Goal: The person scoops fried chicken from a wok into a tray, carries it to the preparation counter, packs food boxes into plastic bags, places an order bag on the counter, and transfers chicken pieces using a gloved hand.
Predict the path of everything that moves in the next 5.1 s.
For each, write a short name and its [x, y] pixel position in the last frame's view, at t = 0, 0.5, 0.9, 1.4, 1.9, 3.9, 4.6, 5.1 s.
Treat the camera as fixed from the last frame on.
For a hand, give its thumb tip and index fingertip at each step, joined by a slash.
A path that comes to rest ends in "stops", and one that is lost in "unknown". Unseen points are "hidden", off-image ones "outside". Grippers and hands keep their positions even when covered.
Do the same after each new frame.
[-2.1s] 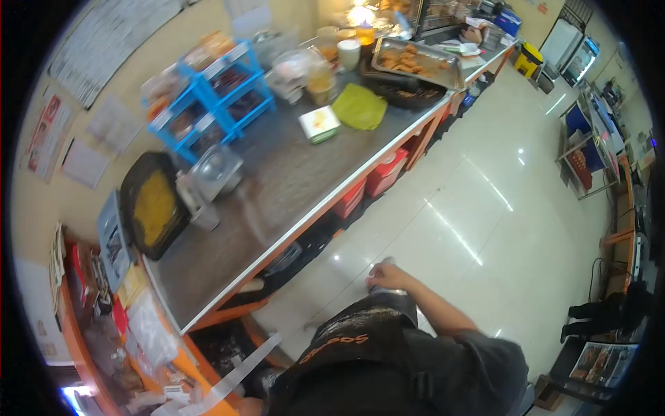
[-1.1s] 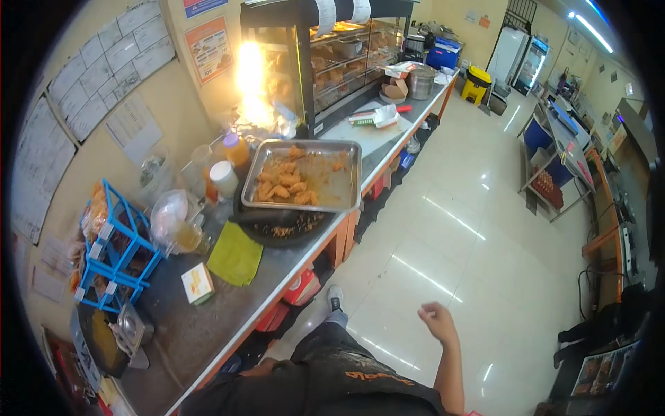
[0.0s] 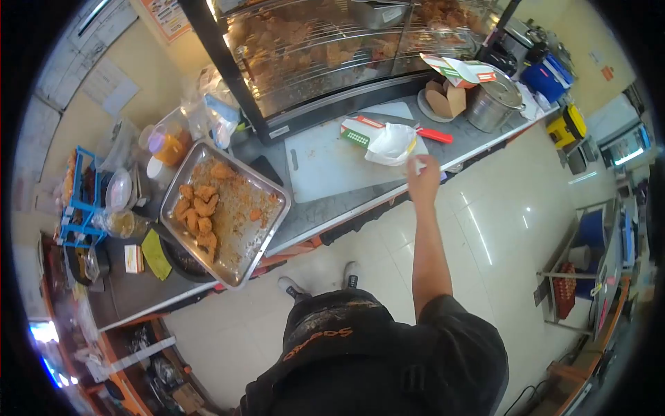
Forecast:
paper-lined food box: [384, 141] [370, 146] [373, 136] [352, 158] stops
left hand: [282, 351]/[283, 348] [274, 351]/[275, 350] [296, 358]/[299, 360] [286, 340]/[290, 340] [294, 346]/[285, 340] unknown
right hand: [407, 163]/[416, 162] [384, 161]/[387, 157] [378, 154]/[378, 150] [365, 175]/[373, 171] [386, 202]/[390, 195] unknown

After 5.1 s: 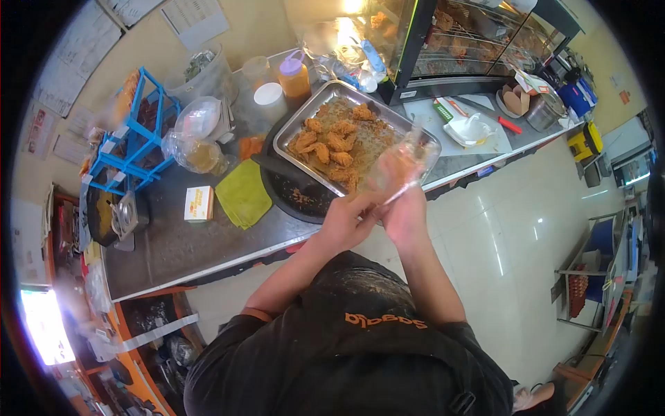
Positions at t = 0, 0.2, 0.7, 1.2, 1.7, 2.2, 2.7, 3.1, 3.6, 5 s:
handful of fried chicken pieces: hidden hidden hidden hidden hidden [323, 163] [323, 163] [323, 163] [323, 152] [371, 166]
left hand: [380, 209]/[380, 202] [398, 241]/[399, 229] [295, 353]/[293, 349] [208, 374]/[204, 368] [213, 334]/[210, 326] [224, 271]/[220, 265] [225, 264]/[223, 258] [226, 264]/[224, 258] [221, 266]/[220, 259] [223, 269]/[221, 263]
right hand: [416, 164]/[397, 147] [448, 180]/[412, 149] [245, 282]/[209, 268] [162, 312]/[150, 311] [262, 265]/[251, 255] [341, 169]/[332, 154] [339, 187]/[343, 163] [311, 227]/[311, 207] [333, 172]/[330, 153] [382, 156]/[403, 136]

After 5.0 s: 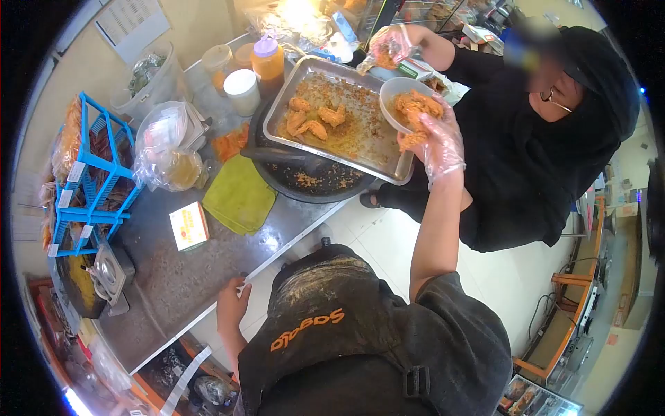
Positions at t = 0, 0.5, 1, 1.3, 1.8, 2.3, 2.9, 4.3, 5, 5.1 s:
handful of fried chicken pieces: [416, 127] [374, 143] [365, 150] [365, 149] [354, 167] [350, 155] [342, 137] hidden hidden hidden
left hand: [249, 287]/[242, 281] [254, 286]/[247, 281] [259, 288]/[251, 282] [261, 287]/[254, 281] [264, 289]/[257, 282] [264, 287]/[256, 280] [262, 290]/[255, 284] [316, 268]/[316, 257] [465, 279]/[461, 269] [469, 273]/[465, 262]
right hand: [422, 116]/[430, 97] [392, 139]/[367, 129] [373, 136]/[355, 136] [366, 139]/[355, 142] [364, 156]/[349, 156] [354, 151]/[354, 144] [339, 137]/[350, 128] [374, 179]/[389, 152] [518, 314]/[510, 301] [529, 309]/[522, 295]

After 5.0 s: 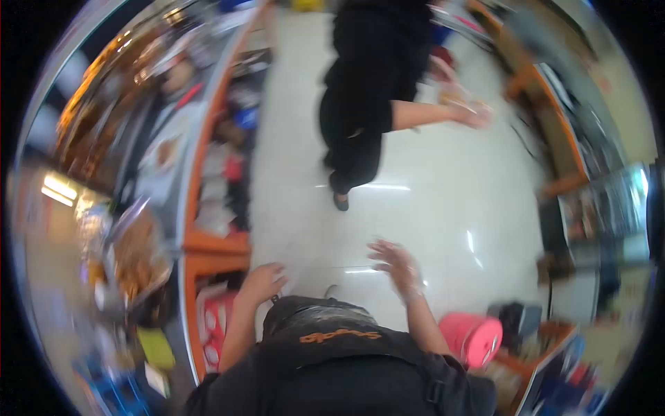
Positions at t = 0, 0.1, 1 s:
left hand: [286, 281]/[280, 271] [290, 268]/[285, 258] [279, 137]/[272, 141]
right hand: [398, 249]/[378, 241] [407, 230]/[384, 221] [295, 45]/[280, 56]

